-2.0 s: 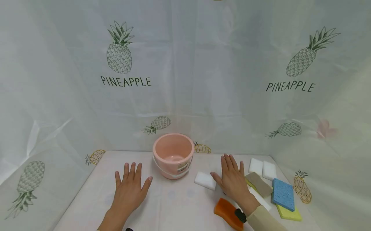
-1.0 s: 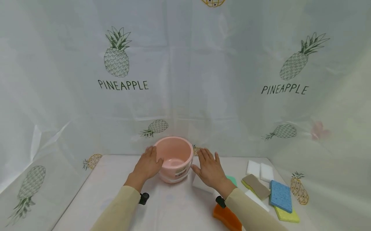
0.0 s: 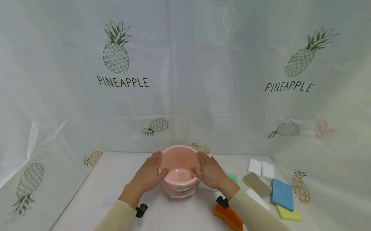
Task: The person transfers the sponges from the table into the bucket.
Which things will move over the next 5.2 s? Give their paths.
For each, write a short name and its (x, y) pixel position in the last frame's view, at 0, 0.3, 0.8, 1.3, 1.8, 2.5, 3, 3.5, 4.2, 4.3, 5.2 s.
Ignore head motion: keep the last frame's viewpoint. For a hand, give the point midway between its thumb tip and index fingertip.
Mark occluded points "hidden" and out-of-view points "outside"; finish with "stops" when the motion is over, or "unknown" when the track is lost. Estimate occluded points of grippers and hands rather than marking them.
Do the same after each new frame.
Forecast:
pink plastic bucket: (180, 171) (178, 177) (176, 189) (174, 196) (173, 198) stops
left hand: (164, 162) (161, 166) (158, 178) (155, 184) (153, 186) stops
right hand: (195, 162) (194, 168) (193, 179) (193, 186) unknown

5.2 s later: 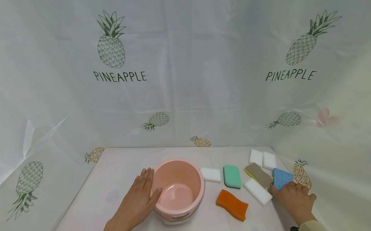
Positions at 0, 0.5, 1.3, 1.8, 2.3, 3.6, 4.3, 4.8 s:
blue sponge: (283, 182) (281, 178) (275, 170) (262, 166) (245, 164) (193, 160) (175, 179) (173, 184)
right hand: (286, 192) (289, 191) (287, 181) (275, 174) (258, 171) (203, 163) (182, 182) (178, 186)

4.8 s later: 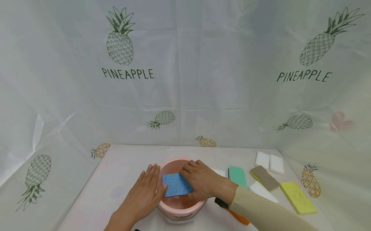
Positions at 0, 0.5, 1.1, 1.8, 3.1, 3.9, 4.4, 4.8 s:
blue sponge: (178, 184) (180, 199) stops
right hand: (183, 186) (183, 187) (188, 176) (226, 169) (302, 200) (308, 211) (307, 210) (307, 203)

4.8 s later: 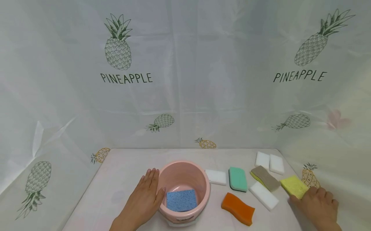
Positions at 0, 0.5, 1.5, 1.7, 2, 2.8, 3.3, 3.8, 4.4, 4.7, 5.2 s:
yellow sponge: (296, 189) (287, 177) (244, 162) (237, 160) (227, 158) (188, 169) (181, 185) (178, 188) (177, 189) (181, 198) (181, 198)
right hand: (307, 202) (300, 190) (255, 168) (248, 167) (237, 163) (195, 175) (188, 188) (184, 191) (182, 191) (182, 192) (189, 180)

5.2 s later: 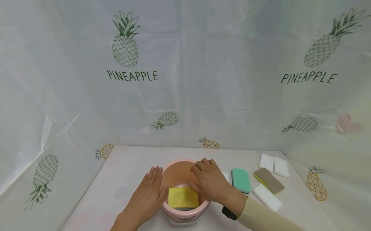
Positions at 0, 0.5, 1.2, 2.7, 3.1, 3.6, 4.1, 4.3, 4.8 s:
brown and yellow scouring sponge: (268, 181) (268, 181) (268, 181) (268, 179) (268, 178) (264, 173) (254, 164) (246, 163) (226, 158)
right hand: (192, 179) (227, 168) (269, 176) (278, 187) (279, 186) (277, 181) (264, 171) (257, 169) (236, 164)

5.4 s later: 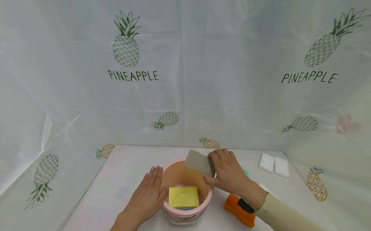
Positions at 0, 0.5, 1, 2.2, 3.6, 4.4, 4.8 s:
brown and yellow scouring sponge: (201, 163) (185, 178) (183, 182) (184, 191) stops
right hand: (207, 169) (191, 182) (188, 185) (213, 165) (249, 184) (252, 186) (249, 176)

